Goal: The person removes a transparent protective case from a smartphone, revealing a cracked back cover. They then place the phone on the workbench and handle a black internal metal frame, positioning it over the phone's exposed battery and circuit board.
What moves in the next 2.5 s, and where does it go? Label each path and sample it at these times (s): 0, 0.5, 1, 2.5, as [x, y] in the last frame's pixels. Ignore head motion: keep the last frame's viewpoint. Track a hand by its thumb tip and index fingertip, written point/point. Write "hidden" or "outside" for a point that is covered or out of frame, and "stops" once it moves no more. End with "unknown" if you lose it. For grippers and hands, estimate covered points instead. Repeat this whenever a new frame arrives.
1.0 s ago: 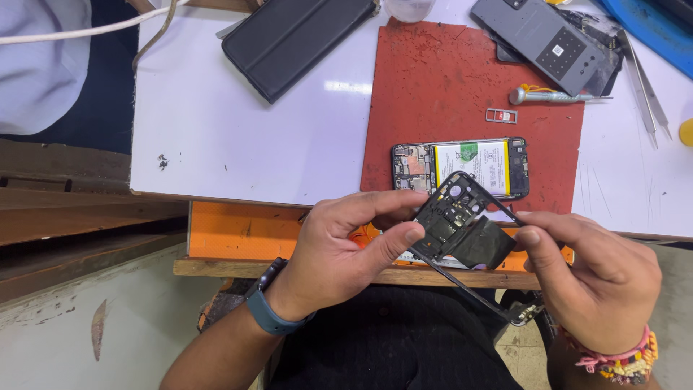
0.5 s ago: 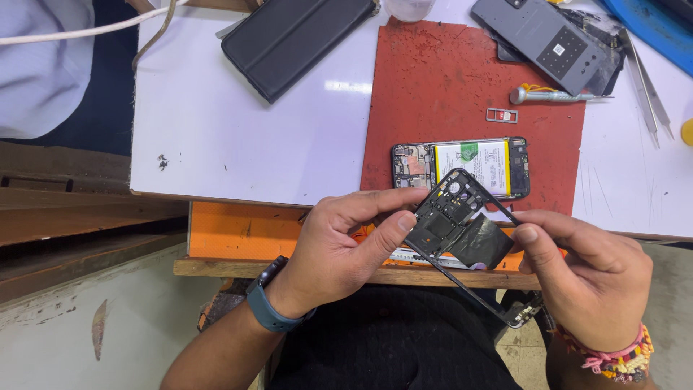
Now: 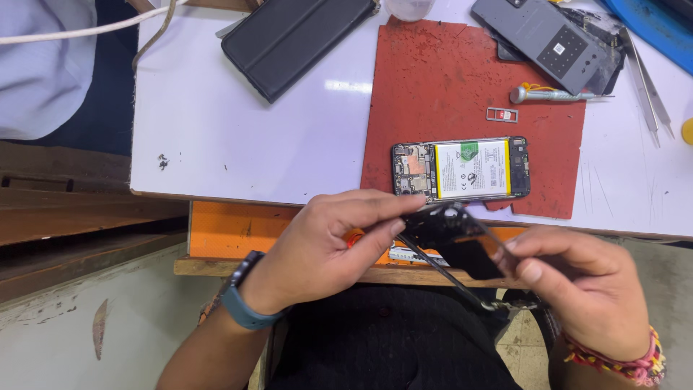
black phone midframe: [466, 251] [441, 299] [514, 186] [488, 175]
left hand: [394, 231]/[419, 202] [381, 264]/[411, 250] [410, 215]/[404, 155] [401, 215]/[416, 166]
right hand: [525, 267]/[515, 251] [468, 361]/[439, 253] [513, 238]/[554, 154] [497, 218]/[514, 143]

